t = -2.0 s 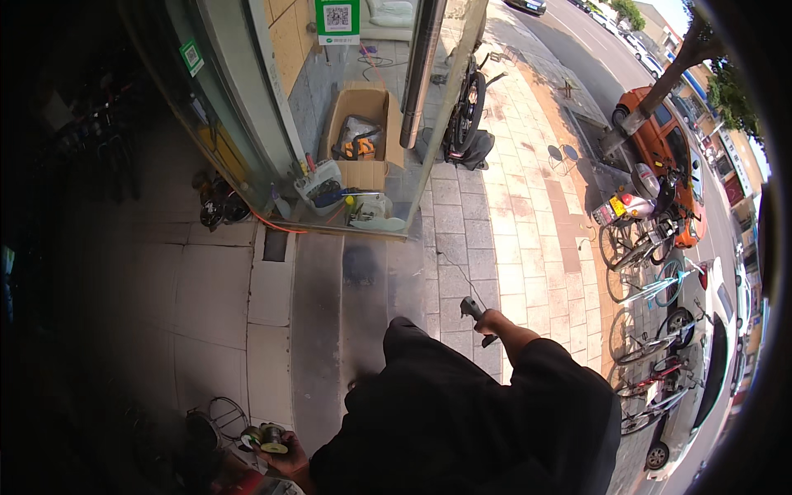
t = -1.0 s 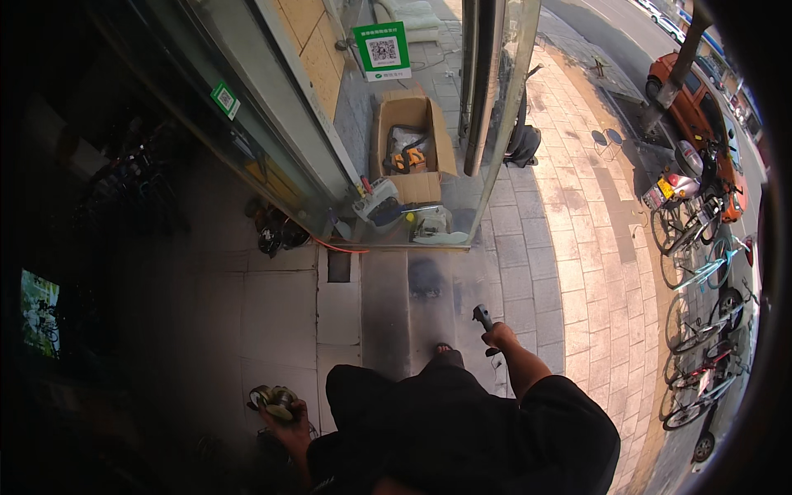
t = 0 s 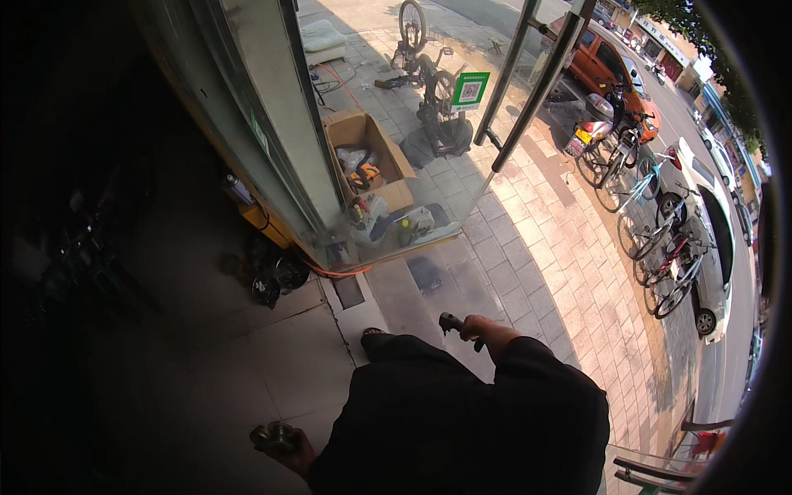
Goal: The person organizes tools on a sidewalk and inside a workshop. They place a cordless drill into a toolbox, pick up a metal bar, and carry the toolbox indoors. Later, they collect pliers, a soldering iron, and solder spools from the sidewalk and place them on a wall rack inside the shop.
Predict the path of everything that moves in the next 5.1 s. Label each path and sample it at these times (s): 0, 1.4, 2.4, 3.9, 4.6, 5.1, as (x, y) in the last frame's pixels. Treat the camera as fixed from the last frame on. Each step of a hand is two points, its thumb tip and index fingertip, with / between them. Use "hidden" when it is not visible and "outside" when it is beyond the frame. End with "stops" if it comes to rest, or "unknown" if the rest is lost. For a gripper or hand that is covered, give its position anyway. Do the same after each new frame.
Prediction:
grey corded soldering gun: (454, 324) (245, 471) hidden hidden hidden hidden
yellowish solder wire spool: (280, 439) (250, 369) outside hidden hidden hidden
round green and white flux tin: (261, 436) (266, 366) outside hidden hidden hidden
left hand: (263, 446)/(265, 435) (259, 364)/(270, 373) outside unknown
right hand: (466, 337)/(470, 336) (235, 463)/(234, 464) unknown

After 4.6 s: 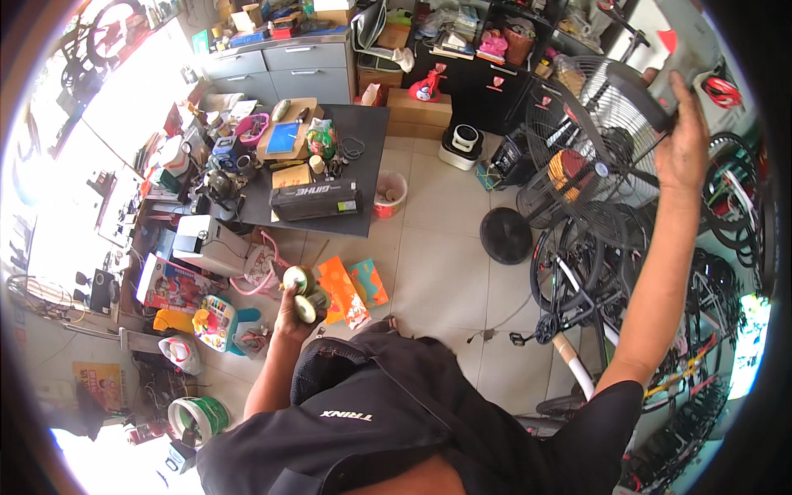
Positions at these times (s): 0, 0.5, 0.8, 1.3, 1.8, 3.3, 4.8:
grey corded soldering gun: (678, 64) outside outside outside outside outside outside
yellowish solder wire spool: (309, 306) (357, 190) (358, 164) (364, 73) (353, 57) hidden (301, 41)
round green and white flux tin: (296, 280) (352, 153) (351, 131) (357, 49) (347, 35) hidden (294, 22)
left hand: (290, 285)/(311, 283) (337, 172)/(348, 173) (337, 152)/(346, 152) (350, 64)/(355, 68) (339, 52)/(342, 54) unknown

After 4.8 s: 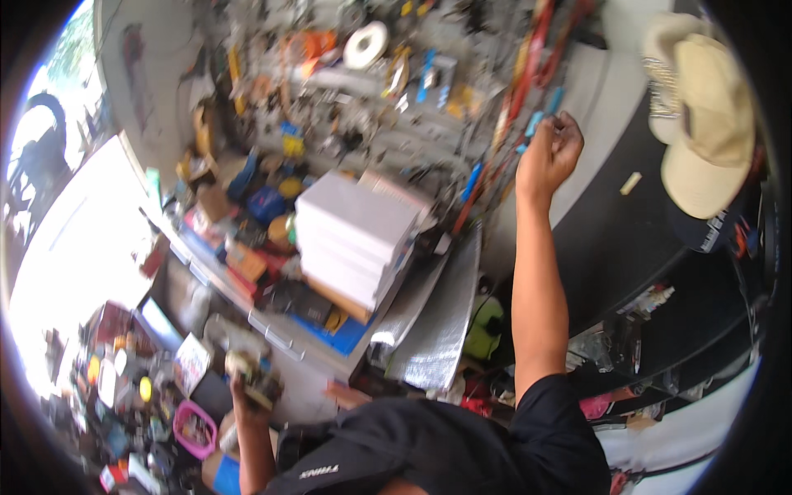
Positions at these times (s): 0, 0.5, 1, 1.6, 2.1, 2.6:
yellowish solder wire spool: (260, 390) (306, 345) (288, 335) (225, 314) (184, 300) (187, 281)
round green and white flux tin: (240, 365) (273, 316) (284, 295) (250, 228) (280, 166) (235, 147)
yellow-handled pliers: hidden (253, 299) (247, 304) (197, 289) (166, 287) (173, 275)
left hand: (232, 373)/(246, 358) (279, 319)/(297, 309) (257, 307)/(279, 308) (208, 293)/(218, 292) (173, 288)/(181, 287) (179, 273)/(185, 273)
right hand: (546, 124)/(558, 115) (299, 316)/(306, 291) (301, 285)/(294, 282) (263, 231)/(264, 233) (285, 161)/(292, 169) (216, 185)/(216, 185)

